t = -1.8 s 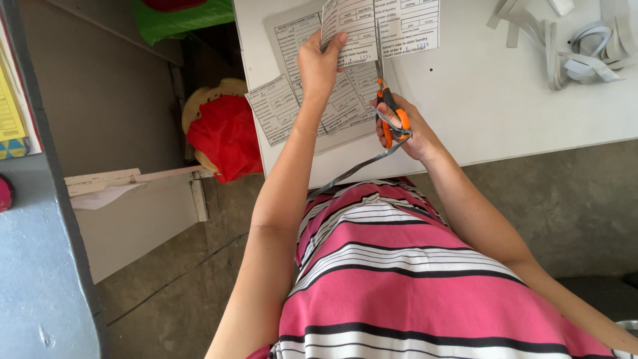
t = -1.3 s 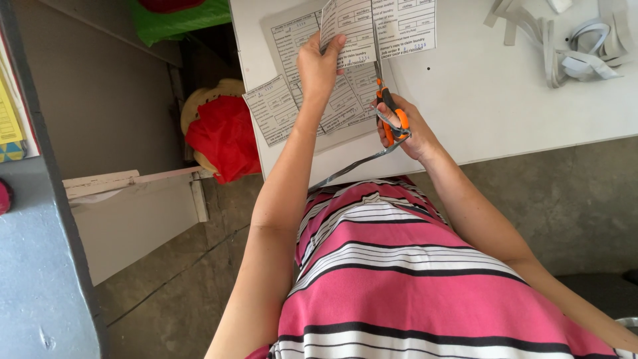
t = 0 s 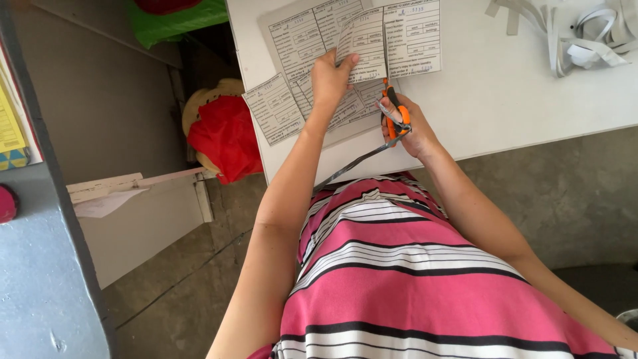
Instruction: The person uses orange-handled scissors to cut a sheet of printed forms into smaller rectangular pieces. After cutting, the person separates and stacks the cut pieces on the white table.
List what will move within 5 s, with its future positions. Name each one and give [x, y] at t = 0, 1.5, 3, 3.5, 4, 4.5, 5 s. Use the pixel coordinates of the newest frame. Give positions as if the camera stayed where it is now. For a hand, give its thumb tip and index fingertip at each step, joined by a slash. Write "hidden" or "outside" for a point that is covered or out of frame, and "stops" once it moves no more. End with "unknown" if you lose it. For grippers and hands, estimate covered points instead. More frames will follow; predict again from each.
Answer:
orange-handled scissors: [390, 97] [393, 99] [395, 89] [401, 105] [362, 154] [379, 157] [379, 157]
stack of printed forms: [362, 45] [368, 57] [368, 56] [362, 16] stops
stack of cut form slips: [413, 39] [411, 56] [420, 66] stops
left hand: [358, 57]/[343, 55] [364, 69]/[359, 70] [363, 68]/[360, 70] [357, 20]/[347, 13] [322, 39]/[309, 22] [320, 99]/[323, 92] [307, 84]/[324, 111]
right hand: [384, 98]/[376, 106] [384, 98]/[382, 104] [386, 90]/[383, 99] [393, 128]/[403, 107] [393, 161]/[376, 139] [392, 121]/[386, 127] [424, 89]/[431, 117]

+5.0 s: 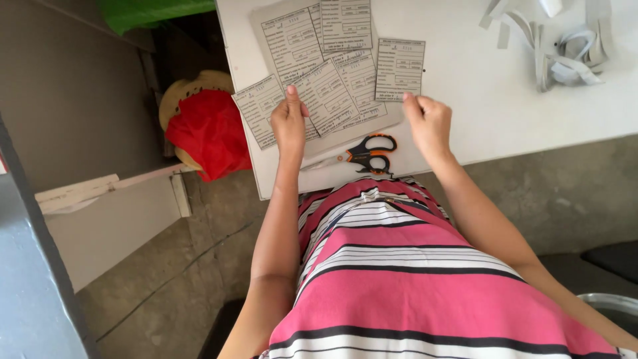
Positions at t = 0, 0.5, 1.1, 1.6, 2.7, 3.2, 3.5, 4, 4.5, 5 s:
stack of printed forms: [346, 22] [346, 22] [350, 7] [356, 29] stops
bunch of printed form slips: hidden hidden hidden [357, 14] [370, 76] [372, 88] [400, 98] [405, 105] [416, 95] [347, 108]
left hand: [289, 87]/[306, 114] [326, 81]/[325, 79] [340, 38]/[330, 6] [350, 37]/[331, 4] [356, 70]/[354, 72] [357, 78]/[357, 71] [385, 90]/[386, 85] [395, 96]/[387, 104] [399, 92]/[400, 85] [330, 103]/[328, 99]
right hand: [406, 95]/[413, 123] outside outside outside [405, 83]/[413, 49] [422, 49]/[417, 49] [404, 71]/[411, 45] [405, 69]/[412, 49] [422, 42]/[414, 39] [338, 69]/[333, 72]

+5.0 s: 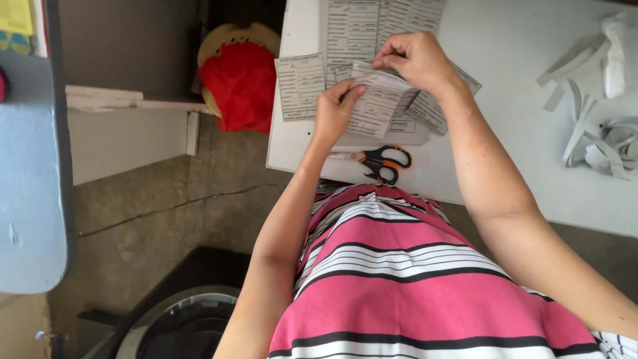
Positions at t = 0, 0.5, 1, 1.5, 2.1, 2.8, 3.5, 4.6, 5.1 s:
bunch of printed form slips: [377, 103] [297, 113] [294, 109] [304, 125] [315, 118] [306, 116] [313, 91] [369, 99] [387, 86]
left hand: [362, 91]/[362, 87] [280, 108]/[282, 105] [274, 105]/[280, 97] [294, 115]/[294, 107] [303, 113]/[302, 108] [292, 107]/[290, 102] [300, 86]/[300, 82] [358, 91]/[357, 84] [375, 72]/[376, 66]
right hand: [383, 61]/[377, 61] [339, 56]/[336, 56] [329, 56]/[326, 57] [320, 63]/[317, 51] [318, 68]/[321, 66] [320, 65]/[317, 62] [362, 82]/[363, 55] [387, 71]/[390, 68] [430, 21]/[430, 17]

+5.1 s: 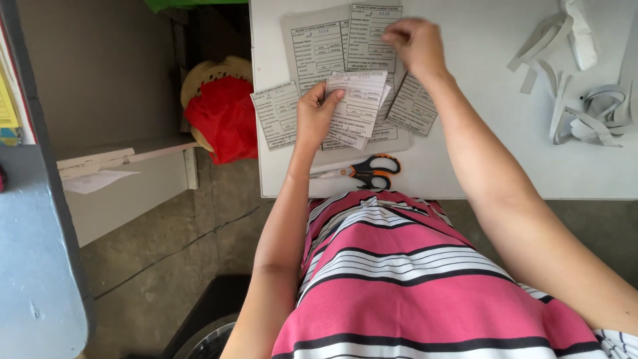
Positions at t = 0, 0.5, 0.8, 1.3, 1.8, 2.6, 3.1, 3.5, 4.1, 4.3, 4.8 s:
bunch of printed form slips: [356, 106] [350, 98] [351, 97] [405, 103] [394, 88] [387, 103] [408, 113] [390, 100] [269, 123] [247, 131] [245, 137]
left hand: [341, 95]/[341, 88] [338, 88]/[336, 91] [338, 89]/[331, 73] [392, 88]/[395, 79] [380, 83]/[381, 79] [377, 98]/[377, 94] [397, 102]/[399, 95] [373, 92]/[376, 87] [251, 123]/[252, 116] [230, 134]/[228, 127] [229, 140]/[228, 133]
right hand: [385, 36]/[385, 32] [396, 18]/[403, 19] [407, 17]/[406, 11] [431, 43]/[437, 45] [470, 61]/[465, 61] [445, 91]/[455, 87] [454, 79]/[463, 69] [422, 88]/[415, 82] [297, 86]/[291, 71] [276, 105]/[275, 76] [276, 90]/[277, 89]

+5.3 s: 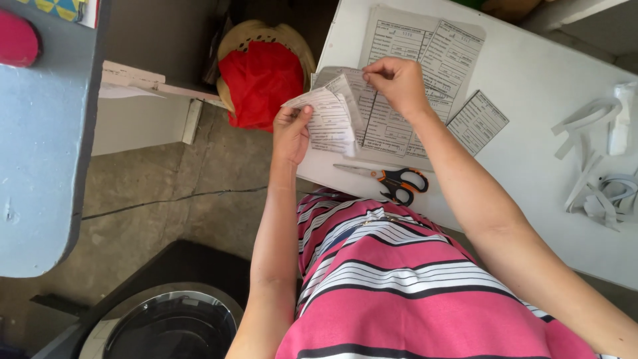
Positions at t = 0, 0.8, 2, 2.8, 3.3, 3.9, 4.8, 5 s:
bunch of printed form slips: [329, 116] [365, 92] [387, 131] [421, 102] [427, 89] [434, 96] [461, 106] [455, 106]
left hand: [306, 110]/[304, 107] [353, 80]/[353, 72] [379, 112]/[382, 103] [415, 85]/[416, 79] [422, 73]/[422, 69] [432, 82]/[433, 73] [456, 89]/[456, 84] [448, 90]/[448, 85]
right hand: [366, 76]/[363, 71] [420, 96]/[422, 80] [443, 88]/[438, 79] [490, 56]/[492, 48] [476, 45]/[488, 43] [520, 46]/[516, 43] [531, 85]/[531, 81] [520, 109]/[530, 117]

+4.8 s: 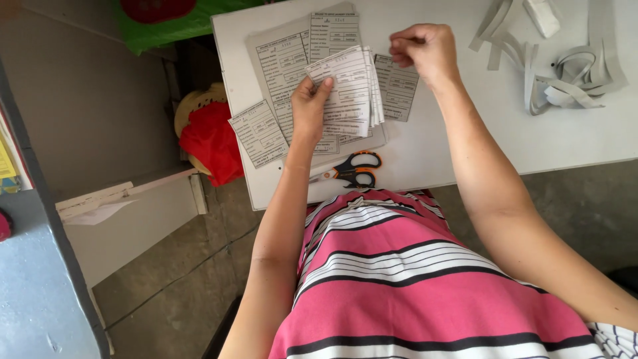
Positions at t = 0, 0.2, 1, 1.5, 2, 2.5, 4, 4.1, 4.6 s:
bunch of printed form slips: [345, 92] [342, 93] [356, 102] [357, 102] [361, 107] [353, 102] [220, 165] [219, 166] [229, 169]
left hand: [330, 82]/[330, 76] [326, 85]/[326, 79] [344, 94]/[344, 92] [345, 94]/[345, 90] [348, 98]/[347, 86] [339, 92]/[343, 81] [201, 170]/[203, 164] [203, 170]/[204, 164] [212, 170]/[206, 159]
right hand: [393, 41]/[392, 37] [410, 59]/[422, 61] [413, 78]/[423, 46] [417, 58]/[415, 52] [420, 51]/[421, 47] [403, 53]/[399, 47] [249, 130]/[239, 117] [243, 124]/[245, 119] [250, 106]/[244, 107]

